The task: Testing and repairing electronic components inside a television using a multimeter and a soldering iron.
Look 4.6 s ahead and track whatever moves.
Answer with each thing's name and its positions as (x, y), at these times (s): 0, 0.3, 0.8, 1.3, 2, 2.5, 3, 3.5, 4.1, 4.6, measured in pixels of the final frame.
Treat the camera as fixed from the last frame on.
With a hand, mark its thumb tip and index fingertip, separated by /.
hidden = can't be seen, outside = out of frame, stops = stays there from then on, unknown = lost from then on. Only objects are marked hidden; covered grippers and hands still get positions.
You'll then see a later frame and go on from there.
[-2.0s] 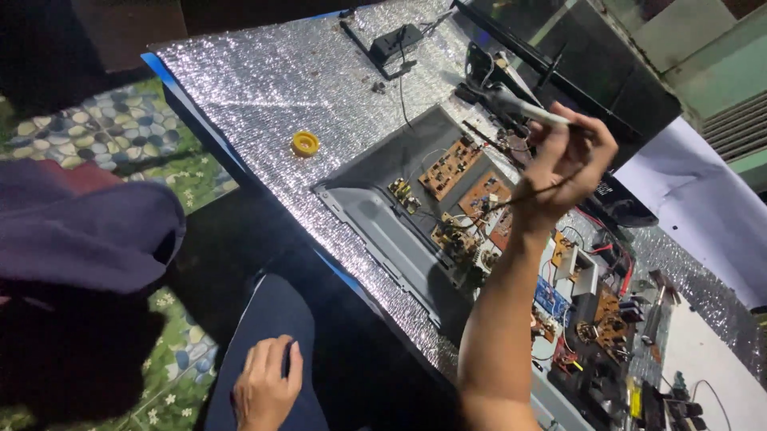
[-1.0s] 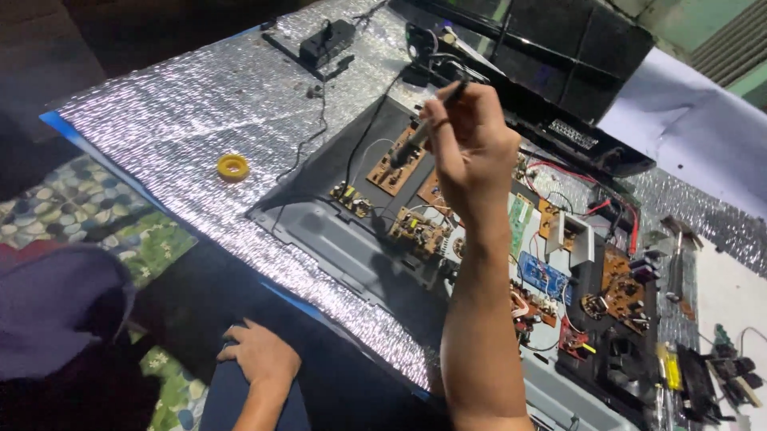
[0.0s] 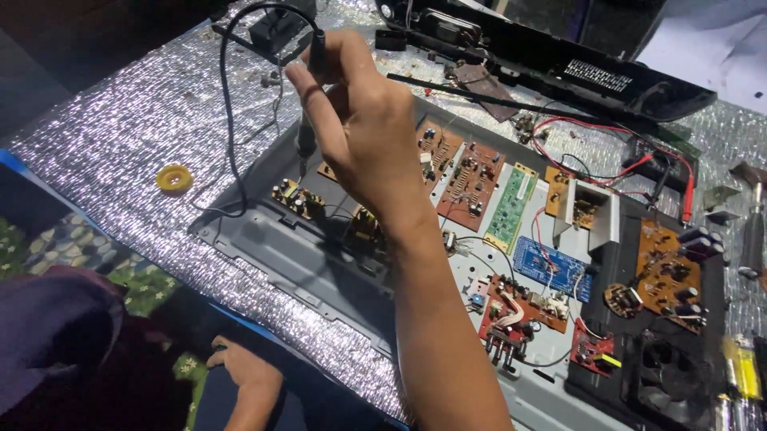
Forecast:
grey soldering iron with black cord: (308, 117) (291, 105) (311, 118) (310, 122) (280, 114) (264, 106) (265, 97) (264, 107) (268, 117) (276, 125)
left hand: (271, 371)/(236, 367) (282, 360)/(266, 339) (303, 353)/(259, 323) (273, 364)/(258, 358) (273, 369)/(230, 348) (263, 365)/(243, 356) (271, 368)/(245, 355) (269, 378)/(242, 356) (283, 384)/(263, 366) (283, 388)/(262, 384)
right hand: (298, 79)/(308, 72) (291, 85)/(299, 83) (324, 89)/(332, 89) (307, 70)/(337, 79) (274, 65)/(308, 66) (276, 68)/(291, 69) (277, 66)/(284, 63) (273, 75)/(283, 67) (270, 79)/(280, 67) (273, 86)/(282, 84)

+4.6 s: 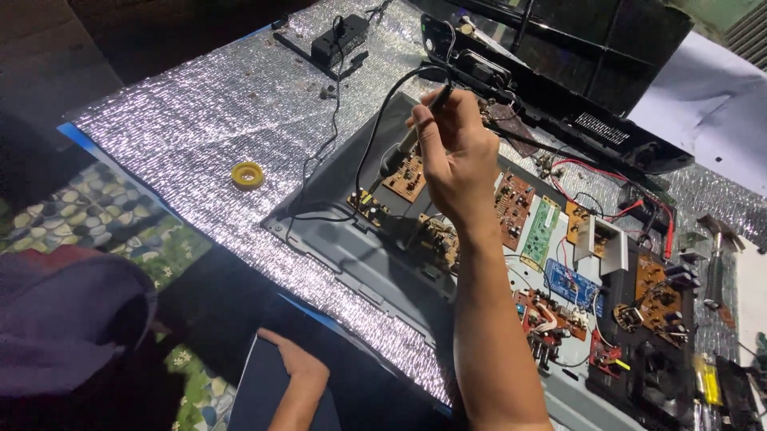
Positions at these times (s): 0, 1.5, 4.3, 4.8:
grey soldering iron with black cord: (410, 140) (409, 146) (406, 167) (398, 168)
right hand: (420, 111)/(420, 109) (421, 117)/(416, 113) (403, 134)/(408, 127) (392, 136)/(399, 129)

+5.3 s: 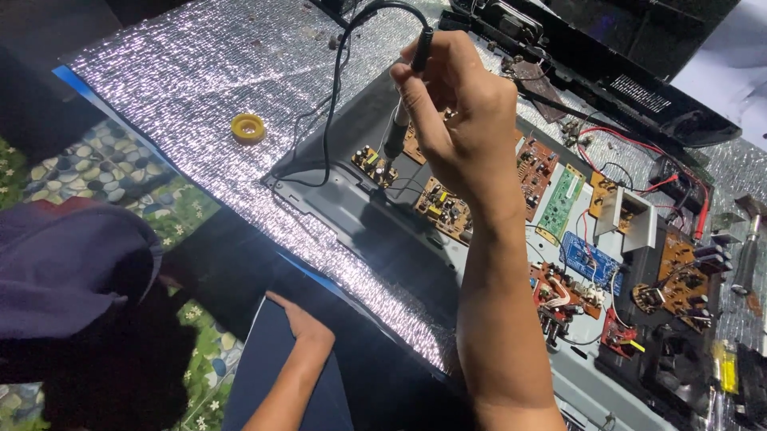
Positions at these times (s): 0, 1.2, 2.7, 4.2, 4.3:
left hand: (312, 343)/(291, 326) (389, 271)/(398, 253) (401, 273)/(405, 286) (427, 270)/(452, 220) (428, 271)/(452, 221)

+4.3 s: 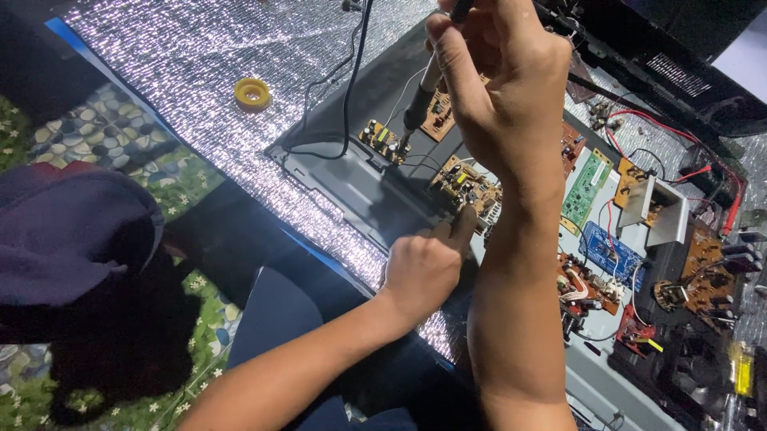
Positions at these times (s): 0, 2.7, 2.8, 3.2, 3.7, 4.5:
grey soldering iron with black cord: (430, 77) (455, 67) (453, 68) (444, 88) (442, 86) (448, 73)
right hand: (435, 20)/(448, 13) (453, 31)/(461, 11) (450, 32)/(459, 11) (441, 43)/(448, 18) (436, 40)/(448, 17) (442, 38)/(456, 20)

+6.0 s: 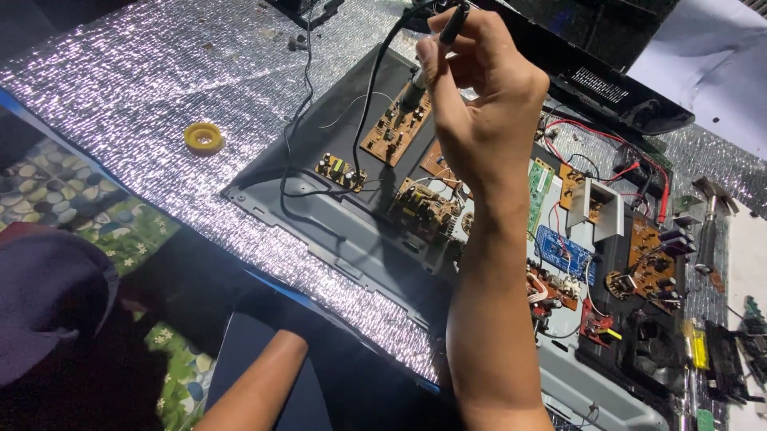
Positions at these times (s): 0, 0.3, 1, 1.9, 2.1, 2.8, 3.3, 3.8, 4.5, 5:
grey soldering iron with black cord: (422, 74) (415, 78) (385, 96) (131, 80) (105, 91) (116, 101) (132, 109) (134, 113) (150, 114) (151, 109)
thin white wire: (357, 99) (357, 99) (357, 99) (357, 99) (334, 119) (372, 144) (371, 154) (373, 158) (371, 160) (366, 157)
right hand: (424, 41)/(427, 32) (412, 44)/(418, 34) (371, 60)/(377, 43) (361, 95)/(359, 67) (350, 105)/(341, 93) (378, 145)/(376, 146) (374, 147)/(374, 148) (374, 161)/(378, 156) (369, 164)/(374, 165) (362, 165)/(365, 154)

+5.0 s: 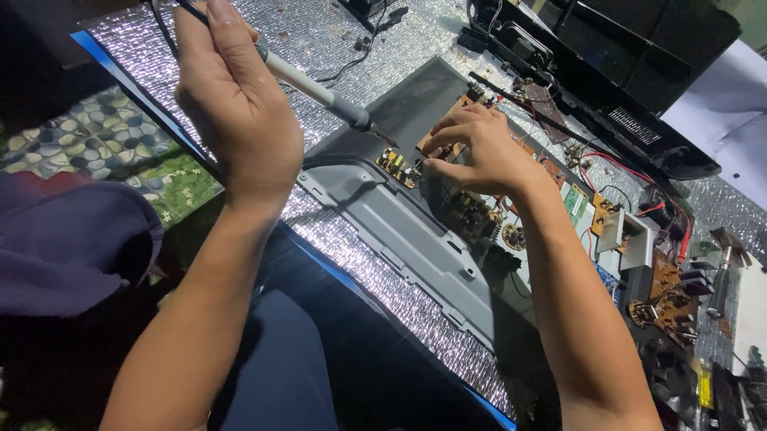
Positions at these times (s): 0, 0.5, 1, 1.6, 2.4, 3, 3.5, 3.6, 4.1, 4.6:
grey soldering iron with black cord: (302, 81) (328, 69) (444, 82) (495, 35) (499, 44) (519, 44) (514, 51) (515, 53) (508, 60) (516, 63)
thin white wire: (422, 158) (428, 122) stops
left hand: (215, 15)/(247, 26) (250, 2)/(276, 10) (417, 7)/(419, 19) (248, 272)/(252, 304) (317, 326)/(266, 283) (318, 327)/(270, 280) (319, 329)/(271, 282) (319, 330)/(271, 282) (319, 330)/(274, 283) (301, 315)/(267, 295)
right hand: (424, 164)/(424, 155) (470, 93)/(469, 72) (439, 106)/(444, 92) (483, 63)/(479, 58) (472, 48)/(470, 57) (503, 39)/(505, 39) (494, 52)/(499, 53) (493, 53)/(497, 55) (488, 59)/(491, 62) (497, 68)/(498, 66)

